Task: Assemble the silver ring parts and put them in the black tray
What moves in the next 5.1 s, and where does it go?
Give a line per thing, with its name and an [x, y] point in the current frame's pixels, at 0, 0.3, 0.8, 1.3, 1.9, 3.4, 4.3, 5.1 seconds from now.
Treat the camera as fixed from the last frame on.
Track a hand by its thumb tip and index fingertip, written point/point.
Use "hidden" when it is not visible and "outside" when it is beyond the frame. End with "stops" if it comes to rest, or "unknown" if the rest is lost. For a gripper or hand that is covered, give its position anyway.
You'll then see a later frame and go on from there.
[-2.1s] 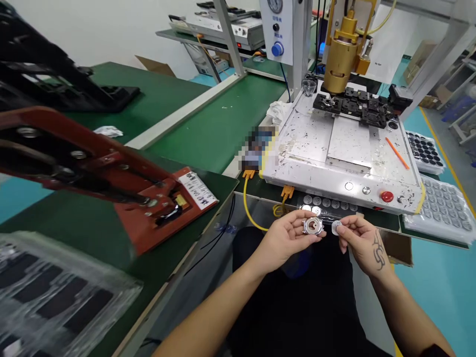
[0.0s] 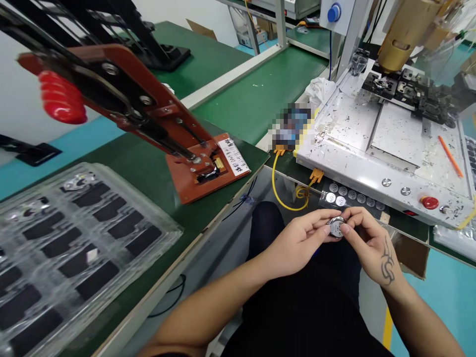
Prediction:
silver ring part: [336, 227] [334, 224] [336, 215] [324, 220] [304, 224] [187, 162] [100, 192] hidden
round silver cover disc: [337, 228] [335, 222] [330, 220] [325, 218] [308, 219] hidden hidden hidden
silver ring part: hidden hidden hidden hidden hidden [197, 168] outside [74, 252]
red-handled toggle press lever: [62, 97] [62, 97] [62, 97] [62, 97] [62, 97] [62, 97] hidden outside
left hand: [338, 228]/[346, 214] [336, 232]/[343, 215] [334, 229]/[331, 199] [327, 227]/[326, 218] [311, 225]/[311, 222] [204, 177]/[207, 170] [7, 247]/[21, 214] [87, 268]/[64, 233]
right hand: [343, 224]/[347, 235] [340, 225]/[345, 235] [338, 216]/[338, 218] [328, 222]/[329, 221] [314, 232]/[302, 215] [220, 167]/[221, 160] unknown

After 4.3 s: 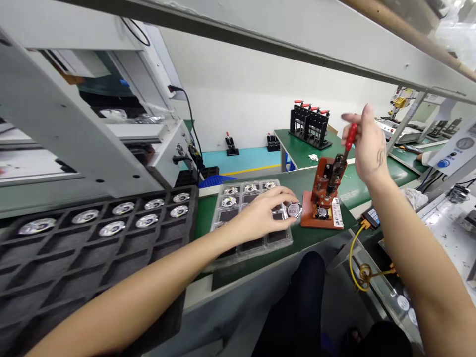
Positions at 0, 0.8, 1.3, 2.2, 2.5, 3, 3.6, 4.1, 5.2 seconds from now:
silver ring part: [294, 209] [316, 233] [328, 244] [322, 254] [324, 248] [339, 255] [342, 263] [360, 251] [371, 255]
red-handled toggle press lever: [351, 136] [342, 181] stops
left hand: [295, 217]/[299, 207] [312, 242]/[321, 225] [325, 255]/[333, 237] [327, 277]/[327, 247] [331, 272]/[326, 238] [336, 272]/[339, 247] [344, 261]/[343, 255] [368, 259]/[352, 249] [375, 261]/[358, 253]
right hand: [366, 117]/[336, 121] [352, 209]/[344, 193] [342, 240]/[330, 240] [330, 252]/[324, 248] [328, 259]/[323, 246] [343, 260]/[337, 249] [346, 264]/[337, 258] [369, 256]/[364, 246] [380, 262]/[377, 250]

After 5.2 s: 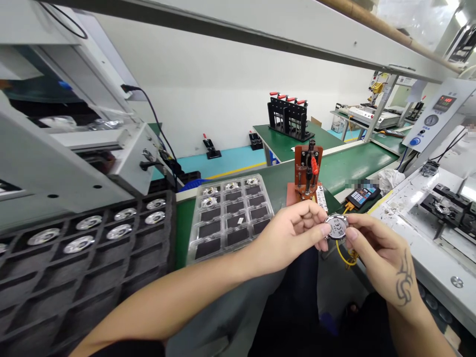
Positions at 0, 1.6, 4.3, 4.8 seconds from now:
silver ring part: [336, 226] [332, 224] outside hidden
silver ring part: [210, 201] [210, 201] [252, 188] [418, 241]
left hand: [337, 229]/[325, 227] [336, 241]/[325, 227] [253, 192]/[251, 193] [402, 238]/[414, 241]
right hand: [346, 231]/[342, 222] [336, 227]/[334, 226] unknown

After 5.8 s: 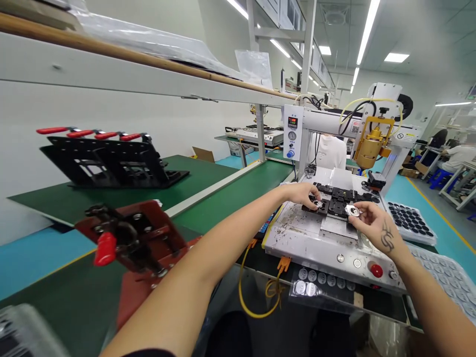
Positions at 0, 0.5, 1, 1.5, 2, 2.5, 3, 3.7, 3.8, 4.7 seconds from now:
silver ring part: [353, 210] [317, 204] [317, 203] [320, 187] stops
silver ring part: [318, 202] [302, 187] [287, 200] [273, 260] [307, 299] [306, 304] [313, 305] [295, 315] [295, 318] [295, 328]
round silver cover disc: hidden hidden hidden hidden hidden hidden [338, 303] [319, 317] [320, 318] [297, 330]
left hand: [316, 210]/[319, 202] [305, 193]/[306, 183] [290, 208]/[292, 193] [279, 272]/[276, 249] [308, 321]/[312, 297] [305, 322]/[310, 301] [313, 321]/[316, 300] [295, 320]/[301, 296] [293, 316]/[302, 298] [289, 324]/[302, 302]
right hand: [349, 216]/[352, 209] [316, 207]/[318, 203] [314, 202]/[316, 203] [401, 260]/[408, 263] [321, 295]/[313, 292] [317, 304]/[310, 302] [339, 301]/[339, 301] [322, 311]/[327, 322] [323, 312]/[328, 326] [303, 321]/[311, 333]

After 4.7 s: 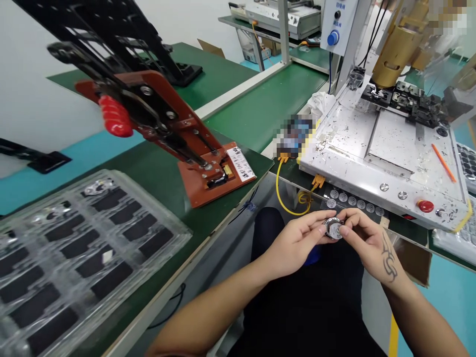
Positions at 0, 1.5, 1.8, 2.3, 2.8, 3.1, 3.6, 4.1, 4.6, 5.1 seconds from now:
silver ring part: hidden hidden hidden hidden hidden [187, 181] [198, 176] [71, 204] outside outside
silver ring part: [332, 229] [327, 220] [324, 224] [310, 228] [207, 220] [163, 180] [197, 170] [179, 181] [144, 190] hidden
round silver cover disc: [335, 231] [329, 218] [326, 219] [316, 221] hidden hidden hidden hidden hidden hidden
red-handled toggle press lever: [115, 116] [115, 116] [115, 116] [115, 116] [139, 126] outside [69, 7] [69, 7] outside [75, 100]
left hand: [331, 227]/[339, 213] [328, 225]/[325, 215] [327, 228]/[325, 222] [316, 224]/[315, 223] [133, 85]/[108, 141] unknown
right hand: [341, 227]/[346, 236] [332, 219]/[332, 220] [327, 223]/[327, 221] [319, 234]/[311, 212] [282, 193]/[276, 172] [242, 179]/[238, 163] [232, 173]/[231, 164] [213, 184]/[214, 175] outside [65, 115]/[61, 136]

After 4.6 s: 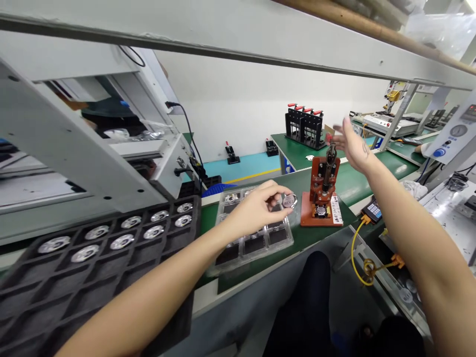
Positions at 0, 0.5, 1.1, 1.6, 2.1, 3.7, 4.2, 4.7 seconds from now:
silver ring part: [289, 200] [304, 220] [335, 238] [349, 247] [352, 253] hidden [13, 278] [13, 278]
red-handled toggle press lever: [334, 136] [332, 174] [334, 179] stops
left hand: [288, 209]/[291, 199] [302, 228]/[308, 214] [329, 245]/[338, 230] [342, 255]/[350, 238] [346, 262]/[354, 245] unknown
right hand: [350, 119]/[331, 129] [341, 183]/[326, 185] [350, 227]/[339, 226] [358, 243]/[345, 238] [354, 251]/[348, 245] unknown

